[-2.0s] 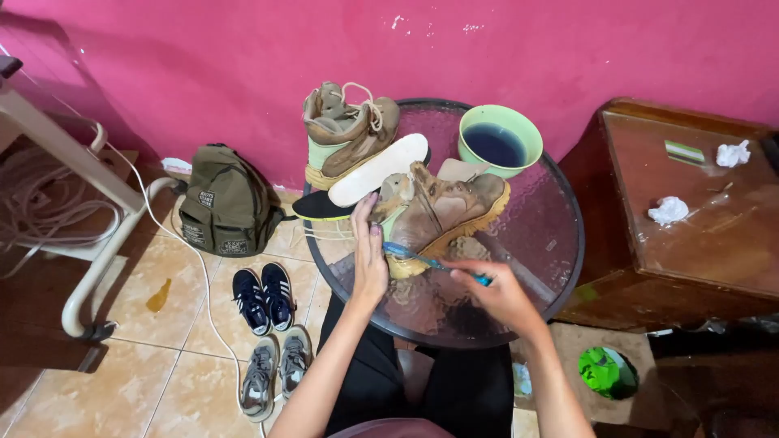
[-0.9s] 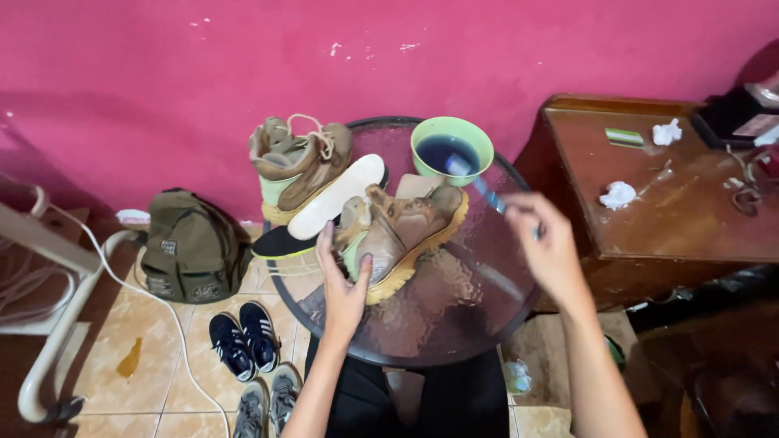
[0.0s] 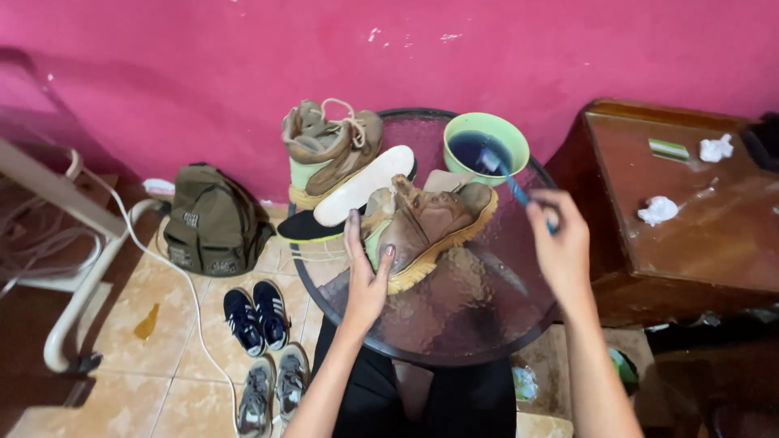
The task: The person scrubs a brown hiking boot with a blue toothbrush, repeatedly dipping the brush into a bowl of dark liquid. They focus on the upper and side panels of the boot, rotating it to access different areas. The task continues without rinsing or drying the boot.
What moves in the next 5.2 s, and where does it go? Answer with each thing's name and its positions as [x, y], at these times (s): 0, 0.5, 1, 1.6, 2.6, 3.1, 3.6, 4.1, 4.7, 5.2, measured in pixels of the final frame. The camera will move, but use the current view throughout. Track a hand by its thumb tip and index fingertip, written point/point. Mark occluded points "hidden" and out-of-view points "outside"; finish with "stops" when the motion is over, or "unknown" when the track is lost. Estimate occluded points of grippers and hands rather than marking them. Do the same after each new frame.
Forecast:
blue toothbrush: [519, 192] [434, 264] [437, 263] [434, 278] [448, 279] [442, 269] [447, 252] [455, 259] [464, 258] [463, 260]
left hand: [393, 249]/[355, 210] [371, 245]/[354, 210] [355, 248]/[360, 212] [358, 248]/[357, 212] [361, 247]/[358, 211] [360, 249]/[361, 212] [364, 248]/[364, 212] [371, 252]/[371, 213] [375, 250]/[368, 213] [376, 248]/[367, 213]
right hand: [532, 204]/[532, 192] [448, 276]/[446, 265] [449, 268]/[448, 259] [445, 287]/[442, 277] [460, 287]/[458, 281] [449, 280]/[450, 274] [460, 261]/[457, 252] [467, 269]/[463, 256] [469, 266]/[470, 256] [475, 271]/[473, 262]

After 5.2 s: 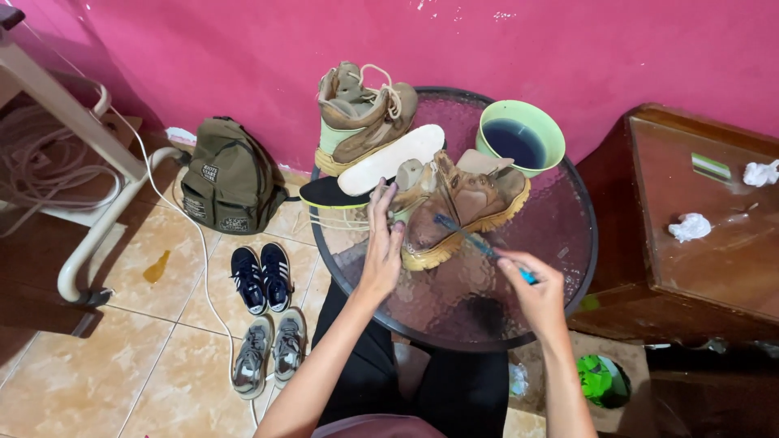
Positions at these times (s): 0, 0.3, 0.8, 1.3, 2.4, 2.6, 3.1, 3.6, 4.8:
blue toothbrush: [484, 248] [456, 274] [454, 269] [457, 245] [469, 265] [488, 258] [485, 254] [472, 224] [447, 257]
right hand: [496, 261]/[495, 251] [466, 284]/[466, 277] [472, 280]/[464, 280] [469, 254]/[468, 249] [483, 276]/[483, 272] [497, 271]/[498, 264] [495, 270]/[493, 262] [482, 239]/[481, 231] [455, 267]/[457, 259]

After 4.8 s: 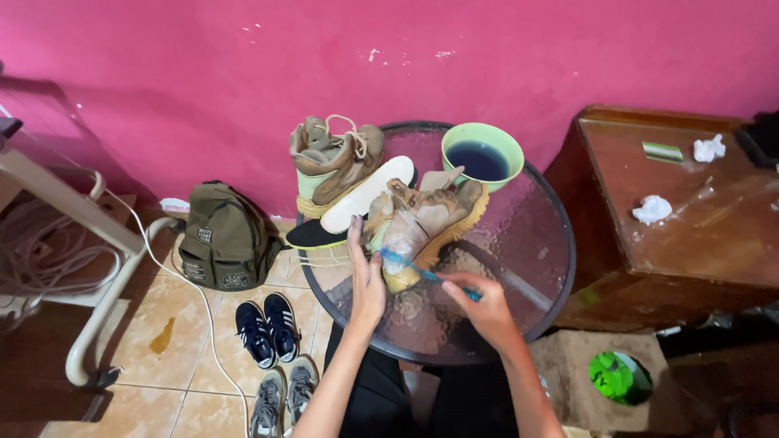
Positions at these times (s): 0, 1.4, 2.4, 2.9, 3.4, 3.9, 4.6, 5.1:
blue toothbrush: [430, 275] [451, 282] [463, 258] [453, 250] [436, 278] [438, 273] [451, 268] [447, 280]
left hand: [378, 250]/[359, 216] [371, 250]/[365, 216] [403, 260]/[360, 217] [396, 256]/[364, 216] [390, 251]/[368, 216] [367, 249]/[364, 214] [374, 251]/[368, 216] [380, 249]/[369, 215]
right hand: [438, 284]/[439, 276] [466, 292]/[466, 285] [475, 278]/[473, 268] [470, 266]/[469, 259] [442, 289]/[443, 281] [450, 284]/[450, 275] [462, 281]/[462, 269] [459, 292]/[456, 281]

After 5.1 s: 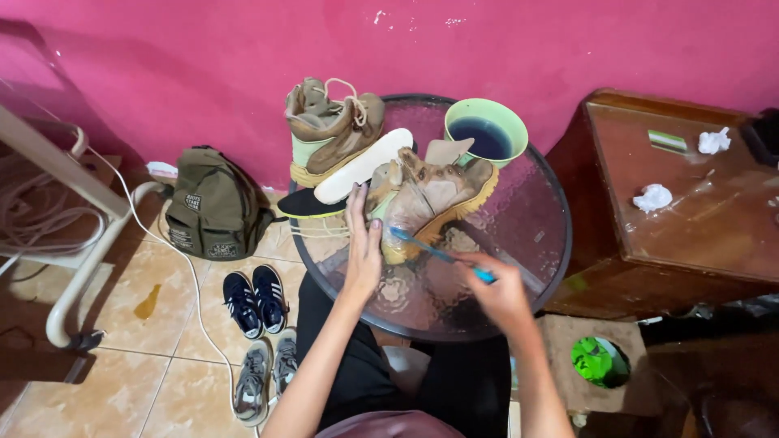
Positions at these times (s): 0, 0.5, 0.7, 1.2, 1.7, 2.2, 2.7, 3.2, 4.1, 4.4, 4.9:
blue toothbrush: [442, 255] [433, 267] [467, 248] [478, 246] [478, 239] [483, 230] [477, 229] [510, 144] [504, 208] [457, 238] [461, 244]
brown hiking boot without laces: [431, 201] [428, 200] [427, 199] [429, 202] [428, 202] [428, 203] [425, 202] [424, 212] [416, 206] stops
left hand: [375, 220]/[365, 184] [378, 220]/[366, 185] [377, 221]/[365, 185] [396, 231]/[364, 185] [393, 228]/[361, 184] [390, 228]/[360, 184] [383, 231]/[357, 185] [384, 237]/[359, 184] [379, 214]/[334, 176] [375, 223]/[338, 193] [376, 226]/[339, 194]
right hand: [453, 268]/[451, 258] [441, 277]/[441, 267] [479, 265]/[480, 259] [492, 257]/[492, 250] [488, 258]/[488, 252] [491, 240]/[492, 234] [481, 247]/[486, 238] [514, 149]/[518, 144] [517, 227]/[519, 216] [470, 261]/[466, 249] [470, 269]/[467, 257]

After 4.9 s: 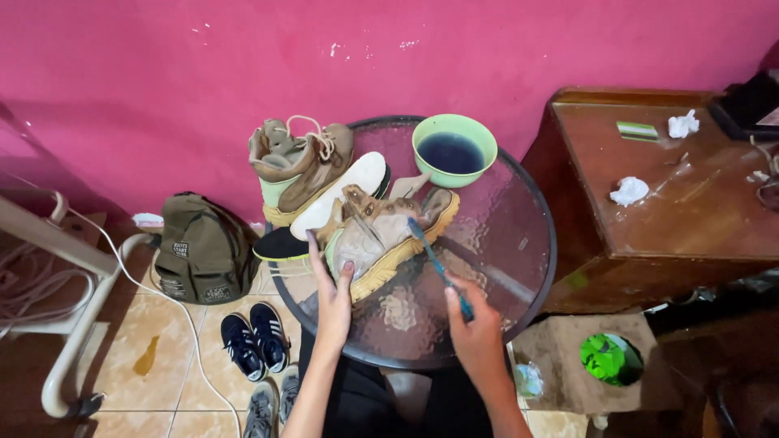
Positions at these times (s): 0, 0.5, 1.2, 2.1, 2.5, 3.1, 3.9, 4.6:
blue toothbrush: [439, 268] [443, 264] [450, 254] [448, 262] [442, 266] [423, 270] [413, 276] [424, 264]
brown hiking boot without laces: [387, 237] [388, 236] [391, 240] [392, 245] [396, 246] [397, 246] [397, 249] [387, 256]
left hand: [347, 262]/[309, 234] [342, 266]/[311, 234] [342, 272]/[313, 235] [349, 279]/[318, 242] [353, 279]/[320, 242] [355, 279]/[322, 242] [356, 273]/[319, 243] [374, 234]/[363, 224]
right hand: [451, 293]/[448, 280] [446, 300]/[446, 288] [461, 280]/[457, 264] [454, 290]/[453, 271] [449, 295]/[448, 281] [427, 300]/[426, 288] [422, 306]/[417, 294] [436, 292]/[434, 307]

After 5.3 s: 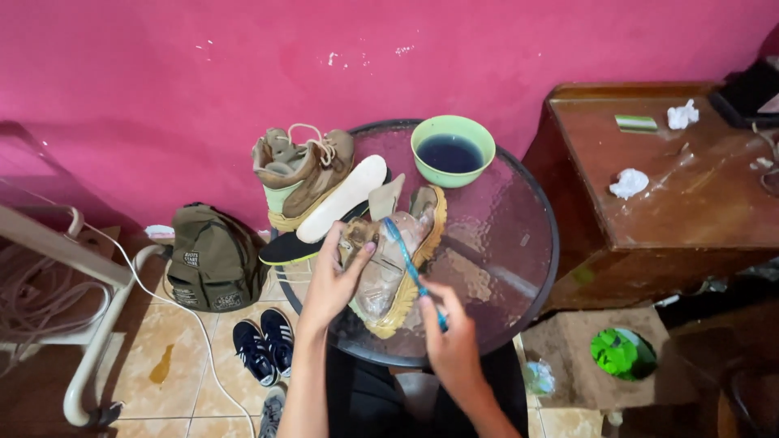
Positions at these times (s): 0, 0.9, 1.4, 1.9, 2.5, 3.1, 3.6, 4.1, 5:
blue toothbrush: [415, 275] [439, 256] [427, 262] [426, 280] [394, 274] [376, 258] [394, 277] [392, 280] [381, 274]
brown hiking boot without laces: [393, 258] [398, 263] [401, 261] [403, 263] [404, 261] [407, 258] stops
left hand: [372, 242]/[367, 240] [373, 244]/[366, 233] [370, 246]/[353, 223] [365, 253]/[357, 240] [364, 253]/[355, 234] [364, 252]/[354, 235] [366, 254]/[355, 234] [366, 257]/[354, 233] [359, 256]/[355, 235]
right hand: [424, 303]/[417, 285] [449, 278]/[449, 263] [443, 282]/[438, 270] [441, 298]/[433, 286] [410, 301]/[402, 285] [392, 288]/[383, 267] [412, 307]/[403, 287] [408, 310]/[402, 287] [389, 306]/[387, 286]

